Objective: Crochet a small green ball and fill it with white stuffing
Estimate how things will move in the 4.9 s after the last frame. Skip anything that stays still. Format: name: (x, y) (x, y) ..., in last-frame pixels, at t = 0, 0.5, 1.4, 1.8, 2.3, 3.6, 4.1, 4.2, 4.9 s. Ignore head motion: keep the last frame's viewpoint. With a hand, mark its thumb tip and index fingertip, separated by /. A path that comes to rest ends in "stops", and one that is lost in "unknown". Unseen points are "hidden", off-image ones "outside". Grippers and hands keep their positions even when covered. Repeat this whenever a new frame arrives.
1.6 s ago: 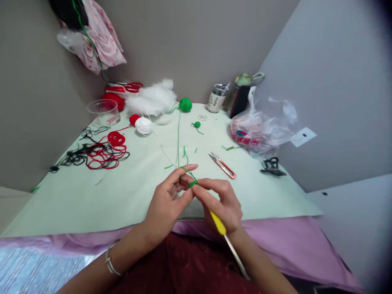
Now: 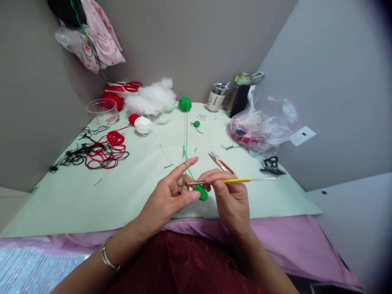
small green crochet piece: (201, 193) (192, 187) (195, 194) (197, 191) (191, 187) (195, 194) (201, 189) (199, 188) (192, 186)
yellow-handled crochet hook: (236, 180) (241, 182) (224, 216) (234, 183) (240, 179) (236, 171) (238, 180) (237, 175) (241, 186)
left hand: (202, 191)/(196, 158) (197, 188)/(195, 163) (198, 183)/(201, 168) (202, 189)/(201, 168) (198, 189)/(198, 169) (201, 190)/(208, 169) (204, 188)/(203, 167) (202, 186)/(201, 168) (197, 185)/(197, 169)
right hand: (214, 179)/(205, 182) (217, 180)/(206, 184) (202, 190)/(195, 184) (210, 178)/(203, 180) (217, 179)/(206, 183) (223, 172)/(214, 179) (216, 178)/(207, 178) (220, 174)/(210, 177) (216, 183)/(205, 186)

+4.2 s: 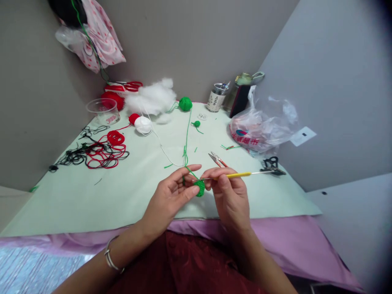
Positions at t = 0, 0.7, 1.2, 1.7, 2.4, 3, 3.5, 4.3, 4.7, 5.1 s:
small green crochet piece: (200, 188) (192, 186) (193, 183) (198, 190) (199, 191) (195, 190) (191, 184) (190, 185) (189, 185) (199, 190)
yellow-handled crochet hook: (238, 175) (242, 187) (234, 218) (237, 181) (236, 184) (239, 172) (233, 215) (240, 173) (234, 184) (241, 179)
left hand: (203, 186)/(201, 168) (197, 185)/(198, 169) (199, 184)/(193, 162) (200, 184)/(200, 166) (202, 186)/(203, 168) (199, 190)/(202, 170) (194, 186)/(200, 170) (204, 189)/(206, 168) (204, 188)/(205, 171) (196, 185)/(201, 171)
right hand: (220, 174)/(211, 177) (217, 183)/(205, 187) (204, 193)/(194, 189) (217, 179)/(207, 181) (214, 178)/(206, 180) (223, 174)/(214, 180) (205, 194)/(195, 192) (223, 173)/(214, 179) (214, 179)/(204, 179) (220, 178)/(209, 181)

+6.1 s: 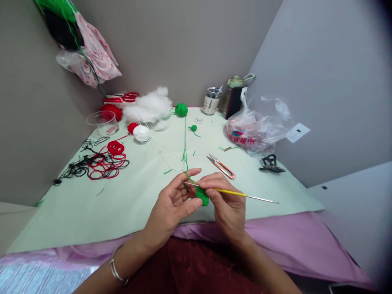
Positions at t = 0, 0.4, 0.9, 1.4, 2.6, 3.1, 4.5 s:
small green crochet piece: (202, 196) (199, 196) (193, 194) (188, 191) (187, 190) (191, 190) (189, 187)
yellow-handled crochet hook: (230, 192) (231, 180) (240, 176) (231, 229) (220, 245) (214, 236) (248, 182)
left hand: (203, 199)/(200, 171) (205, 199)/(201, 174) (198, 195)/(198, 173) (191, 191)/(195, 183) (193, 191)/(194, 178) (197, 191)/(189, 169) (193, 183)/(201, 172)
right hand: (205, 189)/(199, 188) (212, 182)/(207, 183) (223, 180)/(212, 185) (205, 207)/(196, 203) (196, 205)/(187, 201) (199, 203)/(188, 198) (223, 180)/(212, 180)

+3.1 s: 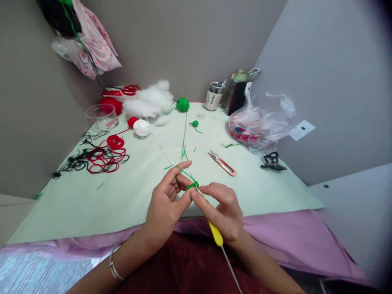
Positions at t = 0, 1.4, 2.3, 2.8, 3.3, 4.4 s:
small green crochet piece: (192, 186) (190, 183) (195, 194) (194, 195) (194, 196) (188, 187)
yellow-handled crochet hook: (215, 232) (252, 179) (240, 173) (241, 175) (236, 180) (208, 224)
left hand: (198, 187)/(191, 164) (194, 179)/(202, 168) (200, 197)/(202, 172) (197, 197)/(202, 175) (197, 196)/(196, 161) (191, 190)/(202, 174)
right hand: (200, 199)/(189, 193) (225, 176)/(215, 176) (221, 178)/(211, 183) (221, 180)/(209, 184) (215, 183)/(203, 184) (195, 199)/(182, 197)

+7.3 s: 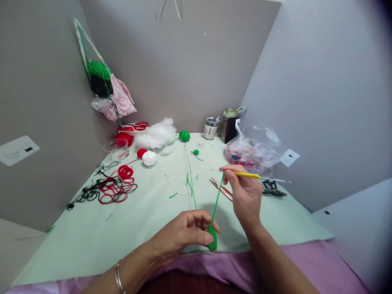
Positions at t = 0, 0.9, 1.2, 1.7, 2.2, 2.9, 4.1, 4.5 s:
small green crochet piece: (211, 238) (189, 159) (191, 165) (173, 185) stops
yellow-handled crochet hook: (246, 175) (210, 182) stops
large pile of white stuffing: (156, 135) (156, 135) (156, 135) (156, 135) (164, 130) (160, 129) hidden (153, 136)
small tuft of white stuffing: hidden hidden hidden hidden hidden hidden (159, 118) (159, 133)
left hand: (219, 243)/(217, 229) (182, 160)/(189, 158) (168, 156)/(179, 148) (169, 159)/(176, 160) (163, 124)/(165, 122) (156, 107)/(160, 109) unknown
right hand: (226, 169)/(220, 169) (188, 152)/(186, 150) (189, 156)/(185, 155) (166, 151)/(166, 147) (174, 116)/(174, 118) (168, 110)/(168, 108) (166, 112)/(167, 115) (157, 120)/(157, 118)

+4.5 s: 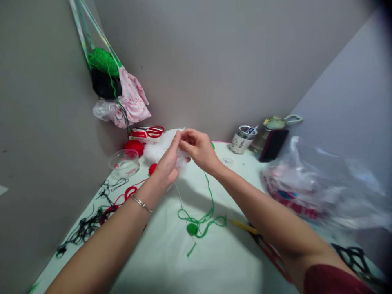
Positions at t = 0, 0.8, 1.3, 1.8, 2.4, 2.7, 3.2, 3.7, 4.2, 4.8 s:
small green crochet piece: (192, 229) (192, 229) (200, 222) (205, 213) (203, 210) (206, 213) (210, 216) (211, 217) (212, 215) (198, 243)
small tuft of white stuffing: (179, 159) (178, 251) (183, 249) (199, 235) (197, 232) (201, 239) (205, 247) (208, 244) (209, 248) (215, 237)
left hand: (179, 131)/(189, 137) (172, 205)/(191, 223) (205, 237)/(194, 223) (215, 236)/(213, 227) (213, 230)/(211, 224) (214, 234)/(214, 223) (217, 235)/(215, 229) (217, 238)/(217, 232) (218, 237)/(213, 236) (205, 220)/(222, 226)
right hand: (179, 142)/(178, 139) (209, 246)/(197, 242) (210, 229)/(208, 231) (220, 243)/(210, 231) (238, 219)/(233, 215) (221, 244)/(214, 229) (239, 236)/(232, 231) (223, 238)/(223, 241) (217, 235)/(218, 238) (216, 292)/(213, 274)

